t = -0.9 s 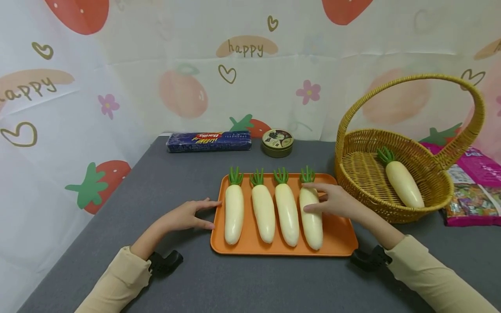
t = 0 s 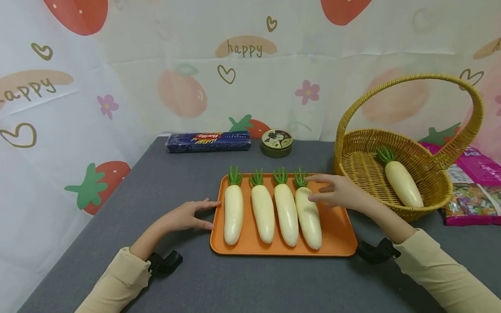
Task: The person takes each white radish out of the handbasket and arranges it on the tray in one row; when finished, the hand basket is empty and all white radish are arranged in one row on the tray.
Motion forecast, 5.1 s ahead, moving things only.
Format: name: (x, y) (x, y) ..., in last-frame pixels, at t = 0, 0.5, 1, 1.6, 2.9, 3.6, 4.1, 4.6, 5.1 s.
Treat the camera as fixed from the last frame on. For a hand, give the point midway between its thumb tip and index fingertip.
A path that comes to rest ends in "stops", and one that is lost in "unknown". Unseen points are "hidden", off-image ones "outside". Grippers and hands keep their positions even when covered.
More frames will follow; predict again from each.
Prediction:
white radish with green leaves: (402, 182) (402, 182) (402, 182) (402, 182) (401, 181) (391, 168) (391, 163) (388, 174) (374, 198)
right hand: (300, 186) (330, 154) (357, 129) (369, 134) (372, 169) (369, 150) (370, 142) (366, 149) (352, 169)

